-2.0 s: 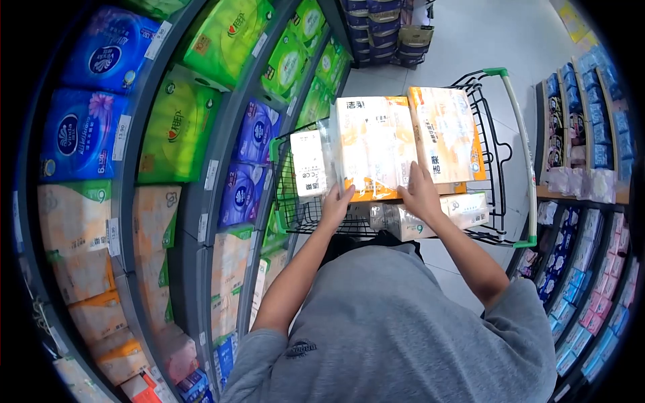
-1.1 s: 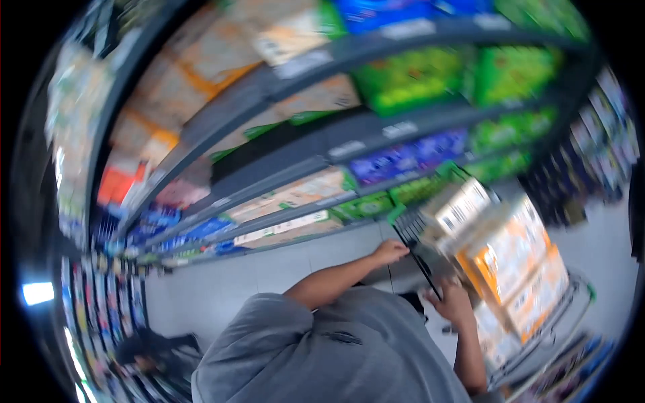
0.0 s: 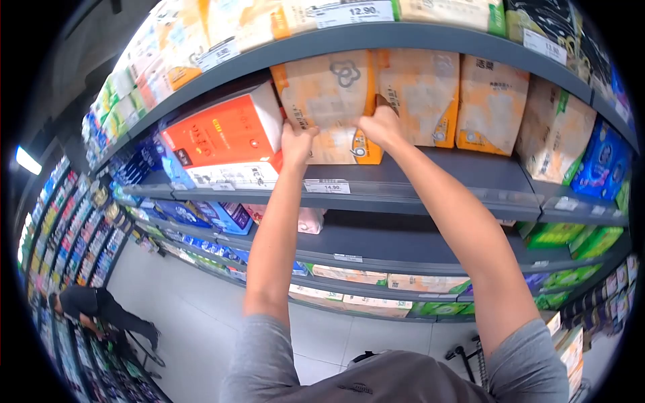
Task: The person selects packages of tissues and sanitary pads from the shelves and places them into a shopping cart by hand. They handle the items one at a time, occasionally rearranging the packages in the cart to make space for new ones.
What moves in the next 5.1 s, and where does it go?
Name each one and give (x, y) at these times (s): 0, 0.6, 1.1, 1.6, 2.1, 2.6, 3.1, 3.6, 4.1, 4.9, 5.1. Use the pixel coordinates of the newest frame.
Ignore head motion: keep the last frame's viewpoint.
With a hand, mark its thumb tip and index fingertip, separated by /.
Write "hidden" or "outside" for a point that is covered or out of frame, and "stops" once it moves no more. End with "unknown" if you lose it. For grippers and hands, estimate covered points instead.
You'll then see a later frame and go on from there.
orange and white tissue pack with flower logo: (329, 109) (309, 121) (433, 120) (599, 312) hidden hidden hidden hidden hidden hidden hidden
left hand: (315, 127)/(302, 115) (303, 155)/(304, 138) (386, 149)/(385, 134) (569, 324)/(575, 299) (581, 371)/(578, 370) outside/(561, 391) outside/(559, 393) (554, 391)/(553, 385) (501, 373)/(500, 362) (500, 370)/(505, 354) (502, 370)/(509, 355)
right hand: (354, 121)/(371, 105) (372, 158)/(395, 121) (518, 214)/(576, 161) unknown

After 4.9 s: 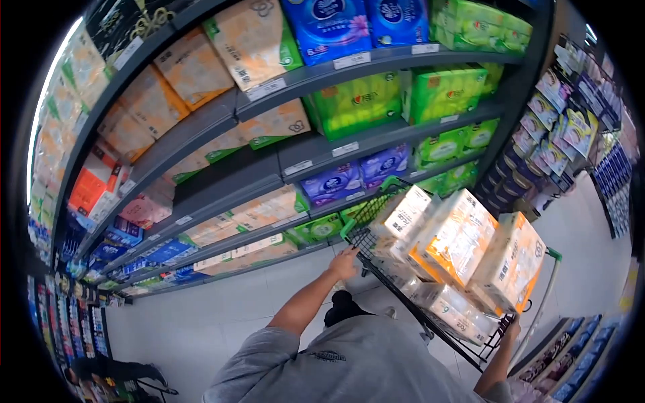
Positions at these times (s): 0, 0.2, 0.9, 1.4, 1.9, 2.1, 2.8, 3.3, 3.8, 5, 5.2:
green-trimmed shopping cart: (448, 272) (450, 269) (439, 277) (437, 269) (438, 247) (438, 236) (443, 205) (449, 203) (455, 203) (476, 187) (476, 187)
left hand: (356, 269)/(357, 251) (359, 269)/(364, 251) (351, 281)/(346, 273) (343, 292)/(333, 280) (350, 290)/(337, 279) (356, 287)/(341, 275) (379, 279)/(362, 270) (387, 277)/(370, 272) (396, 278)/(376, 273) (463, 33)/(436, 15) (461, 35)/(435, 17)
right hand: (519, 313)/(508, 317) (516, 319)/(502, 324) (508, 325)/(493, 336) (509, 308)/(498, 319) (514, 271)/(507, 282) (516, 252)/(507, 264) (516, 201)/(512, 218) (518, 200)/(516, 216) (523, 196)/(521, 210) (495, 31)/(497, 29) (496, 31)/(499, 30)

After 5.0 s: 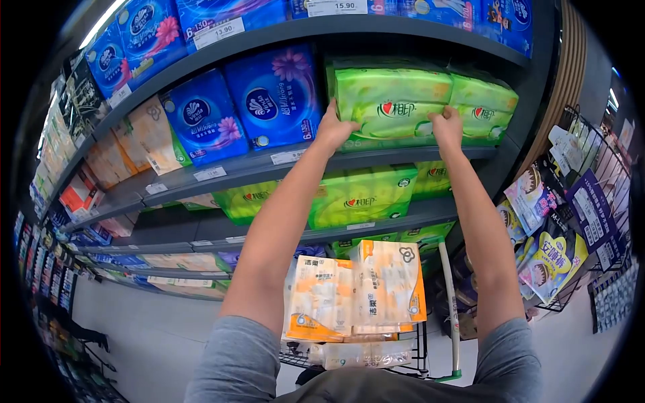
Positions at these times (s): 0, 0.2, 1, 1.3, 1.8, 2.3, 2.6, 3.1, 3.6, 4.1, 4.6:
green tissue pack: (391, 107) (393, 106) (374, 119) (293, 227) (318, 282) (326, 287) (327, 286) (326, 288) (307, 298) stops
left hand: (358, 126)/(332, 99) (357, 128)/(333, 102) (315, 151)/(299, 113) (247, 248)/(227, 220) (291, 324)/(277, 323) (302, 309)/(294, 302) (302, 308)/(295, 302) (299, 309)/(293, 305) (248, 295)/(239, 288) outside (200, 395)/(173, 392)
right hand: (430, 113)/(444, 107) (431, 112)/(448, 108) (448, 124)/(447, 110) (364, 182)/(367, 153) (325, 302)/(324, 279) (352, 327)/(354, 305) (360, 332)/(362, 310) (362, 328)/(362, 312) stops

